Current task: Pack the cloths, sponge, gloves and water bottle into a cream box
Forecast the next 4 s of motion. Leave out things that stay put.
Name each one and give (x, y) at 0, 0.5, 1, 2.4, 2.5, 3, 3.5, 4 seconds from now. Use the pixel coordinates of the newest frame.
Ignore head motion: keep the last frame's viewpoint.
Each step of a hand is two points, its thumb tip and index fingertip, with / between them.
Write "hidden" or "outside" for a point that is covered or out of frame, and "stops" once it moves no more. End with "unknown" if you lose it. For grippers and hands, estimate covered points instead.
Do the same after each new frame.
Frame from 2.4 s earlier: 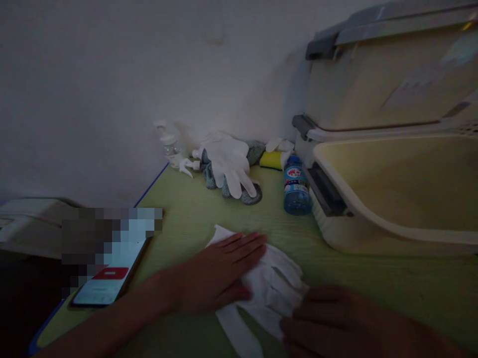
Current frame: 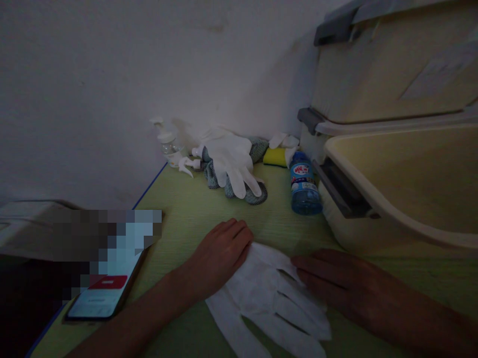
white cotton glove: (260, 291) (261, 293) (261, 293) (261, 292) (261, 292) (262, 296) (255, 283) (257, 281)
left hand: (248, 242)/(249, 248) (256, 246)/(263, 249) (258, 246)/(261, 251) (269, 266)/(287, 261) (270, 270)/(288, 262) (272, 276)/(287, 256) (262, 264)/(278, 246) (261, 265)/(263, 266)
right hand: (324, 279)/(299, 279) (314, 266)/(295, 275) (313, 270)/(299, 278) (313, 268)/(301, 276) (315, 268)/(303, 277) (317, 263)/(303, 269) (315, 271)/(310, 283) (323, 277)/(309, 283)

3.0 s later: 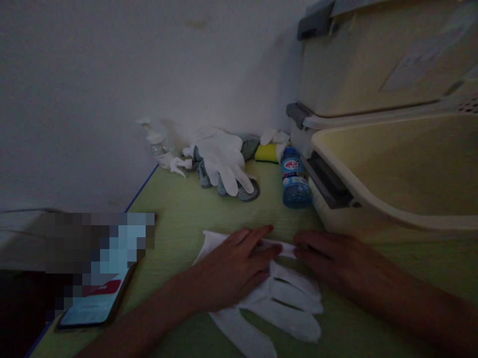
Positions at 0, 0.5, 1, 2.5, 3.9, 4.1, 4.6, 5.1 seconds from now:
white cotton glove: (256, 288) (249, 277) (250, 275) (251, 276) (250, 273) (250, 275) (250, 269) (250, 269)
left hand: (265, 269)/(279, 249) (255, 258)/(270, 240) (254, 259)/(257, 260) (256, 259)/(259, 259) (256, 256)/(259, 256) (255, 257)/(259, 255) (255, 250)/(259, 248) (255, 250)/(258, 250)
right hand: (308, 254)/(295, 260) (305, 261)/(301, 273) (311, 266)/(300, 273) (322, 264)/(312, 277) (310, 282)/(300, 285) (309, 287)/(307, 292) (321, 282)/(313, 291) (317, 288)/(307, 292)

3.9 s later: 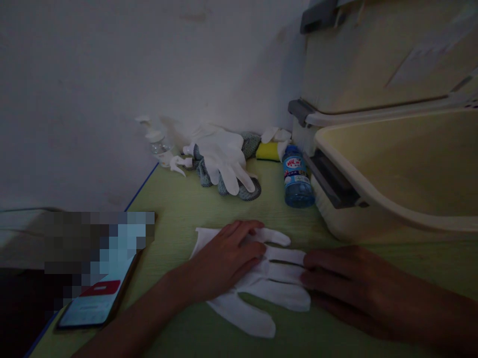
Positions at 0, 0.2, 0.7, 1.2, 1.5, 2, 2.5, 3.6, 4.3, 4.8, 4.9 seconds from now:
white cotton glove: (251, 274) (251, 276) (252, 270) (251, 270) (251, 270) (254, 272) (254, 273) (251, 268) (268, 272) stops
left hand: (257, 256)/(261, 256) (256, 257)/(261, 255) (257, 251)/(260, 249) (256, 250)/(260, 250) (257, 250)/(260, 250) (256, 251)/(261, 248) (256, 254)/(260, 247) (277, 315)/(273, 234) (255, 280)/(247, 272) (258, 309)/(268, 256) (258, 309)/(268, 256)
right hand: (313, 284)/(303, 287) (313, 289)/(310, 293) (325, 284)/(316, 293) (322, 292)/(310, 294) (314, 298)/(312, 306) (326, 303)/(326, 321) (330, 292)/(305, 295) (314, 353)/(272, 271) (318, 336)/(313, 309) (320, 325)/(309, 333) (323, 326)/(311, 334)

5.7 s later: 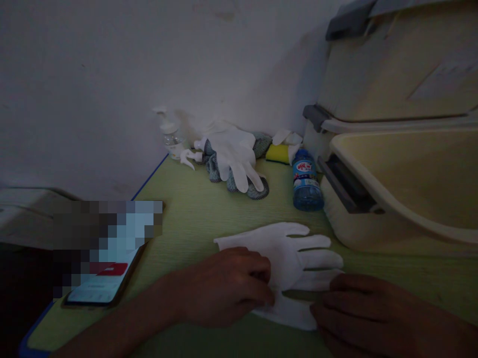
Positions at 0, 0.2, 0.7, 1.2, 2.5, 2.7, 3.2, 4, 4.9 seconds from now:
left hand: (261, 297)/(268, 310) (260, 297)/(268, 310) (262, 297)/(270, 308) (269, 300)/(271, 308) (272, 275)/(269, 258) (271, 272)/(270, 264) (272, 262)/(276, 266) (269, 263)/(271, 263) (263, 295)/(260, 307)
right hand: (342, 337)/(317, 342) (335, 323)/(317, 334) (343, 326)/(330, 336) (335, 310)/(296, 292) (300, 305)/(281, 295) (307, 309)/(277, 294) (310, 307)/(276, 292) (304, 297)/(282, 286) (296, 286)/(275, 252)

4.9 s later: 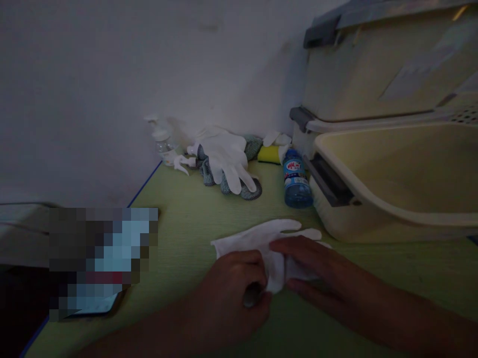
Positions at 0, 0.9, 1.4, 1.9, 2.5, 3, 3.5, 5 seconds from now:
white cotton glove: (270, 256) (267, 253) (266, 254) (267, 253) (272, 270) (275, 276) (276, 271) (278, 270)
left hand: (259, 291)/(256, 303) (257, 292)/(259, 306) (260, 291)/(259, 305) (266, 294)/(265, 310) (293, 357)/(323, 329) (264, 267)/(280, 252) stops
right hand: (288, 280)/(268, 249) (271, 261)/(279, 269) (270, 259)/(276, 253) (278, 250)/(280, 249) (281, 247)/(277, 246) (281, 249)/(287, 260) (305, 268)/(292, 279) (325, 284)/(294, 281)

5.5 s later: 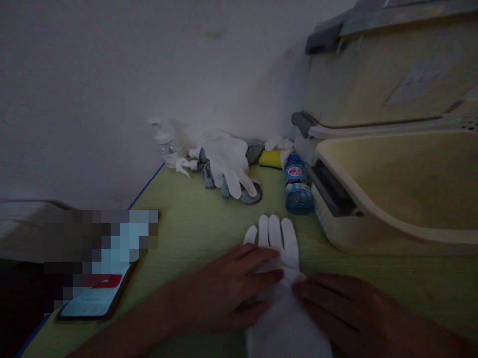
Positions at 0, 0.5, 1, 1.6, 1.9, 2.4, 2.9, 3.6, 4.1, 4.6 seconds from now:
white cotton glove: (282, 288) (281, 281) (281, 291) (281, 295) (283, 297) (287, 302) (285, 303) (281, 298) (278, 298) (277, 295)
left hand: (264, 299)/(283, 278) (244, 297)/(287, 281) (264, 314)/(287, 282) (277, 275)/(287, 276) (273, 288)/(285, 276) (277, 298)/(294, 310) (271, 301)/(293, 312) (274, 301)/(282, 290) (261, 297)/(281, 299) (266, 301)/(277, 307)
right hand: (327, 305)/(304, 317) (304, 270)/(302, 289) (308, 303)/(305, 312) (324, 326)/(323, 342) (325, 342)/(329, 355) (345, 317)/(319, 311) (326, 314)/(309, 309) (331, 312)/(318, 323) (319, 313)/(299, 310) (308, 322)/(299, 321)

